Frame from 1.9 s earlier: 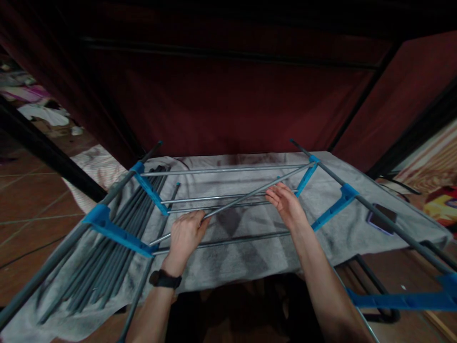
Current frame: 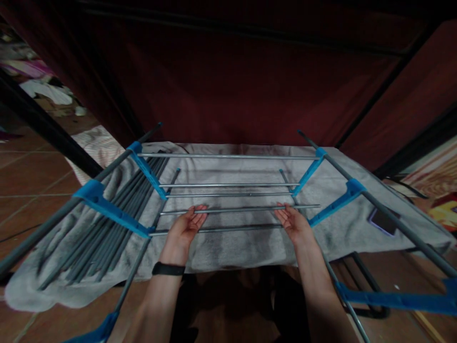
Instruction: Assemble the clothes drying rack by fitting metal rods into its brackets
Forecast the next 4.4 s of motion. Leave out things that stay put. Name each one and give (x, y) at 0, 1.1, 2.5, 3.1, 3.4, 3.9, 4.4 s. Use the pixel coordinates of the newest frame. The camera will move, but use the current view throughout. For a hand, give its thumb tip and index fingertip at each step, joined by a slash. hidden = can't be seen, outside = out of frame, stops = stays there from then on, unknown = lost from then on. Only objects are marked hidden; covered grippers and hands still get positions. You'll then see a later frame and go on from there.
left hand: (194, 211)/(194, 208) (185, 209)/(189, 206) (170, 210)/(175, 209) (162, 213)/(172, 208) (163, 213)/(173, 209) (160, 216)/(169, 209) (171, 212)/(179, 209)
right hand: (285, 207)/(286, 205) (297, 205)/(296, 204) (301, 204)/(300, 203) (297, 205)/(296, 201) stops

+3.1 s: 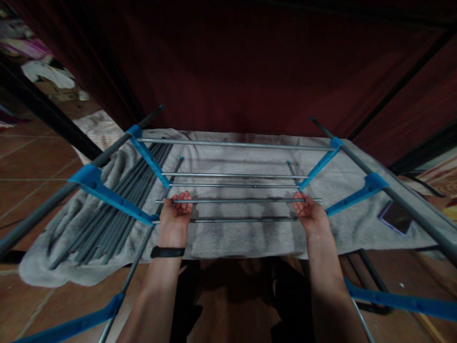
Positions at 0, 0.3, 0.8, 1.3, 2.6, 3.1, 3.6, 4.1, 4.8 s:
left hand: (165, 201)/(175, 197) (166, 201)/(176, 198) (163, 204)/(172, 197) (174, 200)/(182, 198) (181, 200)/(186, 195) (179, 198)/(182, 197) (166, 204)/(167, 199) (163, 206)/(164, 198) (183, 198)/(184, 195)

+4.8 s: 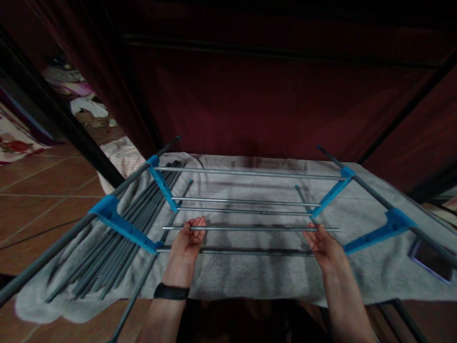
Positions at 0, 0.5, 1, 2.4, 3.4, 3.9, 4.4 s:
gray metal rod: (250, 229) (254, 225) (250, 224) (204, 204) (242, 201) (234, 218) (240, 227)
left hand: (191, 224)/(192, 221) (223, 225)/(220, 222) (235, 223)/(232, 222) (252, 218)/(248, 209) (215, 212)/(222, 202) (218, 223)/(229, 215) (221, 230)/(228, 225)
right hand: (317, 227)/(318, 226) (305, 227)/(306, 225) (302, 227)/(304, 227) (270, 225)/(265, 231) (294, 221)/(295, 219) (301, 222)/(304, 217) (306, 224)/(308, 224)

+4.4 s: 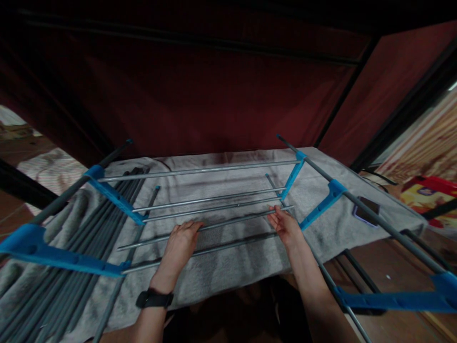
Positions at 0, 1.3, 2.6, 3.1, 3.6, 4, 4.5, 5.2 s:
gray metal rod: (216, 225) (223, 230) (228, 229) (223, 228) stops
left hand: (196, 232)/(204, 226) (194, 241)/(197, 236) (197, 242)/(200, 238) (195, 240)/(197, 236) stops
right hand: (275, 208)/(276, 208) (283, 213)/(284, 212) (284, 214)/(285, 211) stops

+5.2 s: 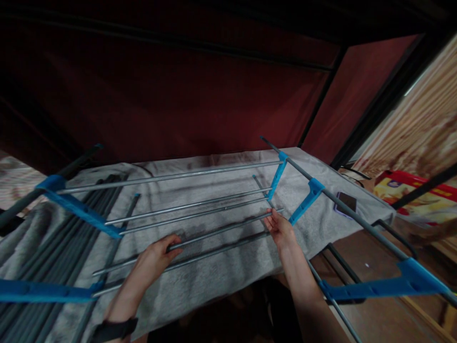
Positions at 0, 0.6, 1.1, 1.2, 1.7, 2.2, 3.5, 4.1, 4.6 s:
gray metal rod: (206, 235) (211, 234) (219, 232) (219, 232) (216, 234) (213, 236) (213, 235) (208, 233) (204, 234)
left hand: (178, 249)/(179, 246) (177, 251)/(183, 245) (172, 253)/(177, 250) (172, 254)/(177, 251) (172, 256)/(177, 254) (173, 257)/(177, 255) (174, 256)/(178, 251) (172, 248)/(178, 245) (175, 245)/(179, 241)
right hand: (271, 212)/(275, 212) (266, 214)/(269, 213) (272, 212)/(274, 212) (272, 212)/(274, 213) (269, 211)/(271, 213) (267, 213)/(269, 213) (268, 215)/(269, 213) (265, 215)/(267, 214) (263, 216)/(265, 213)

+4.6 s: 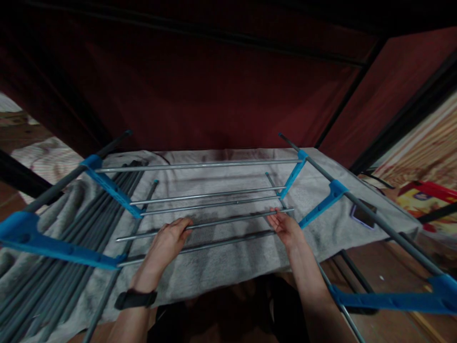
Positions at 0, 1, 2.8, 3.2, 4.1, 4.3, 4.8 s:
left hand: (189, 229)/(193, 227) (203, 221)/(203, 227) (150, 235)/(156, 232) (150, 234)/(156, 233) (150, 233)/(155, 231) (152, 232)/(158, 230) (163, 229)/(163, 228)

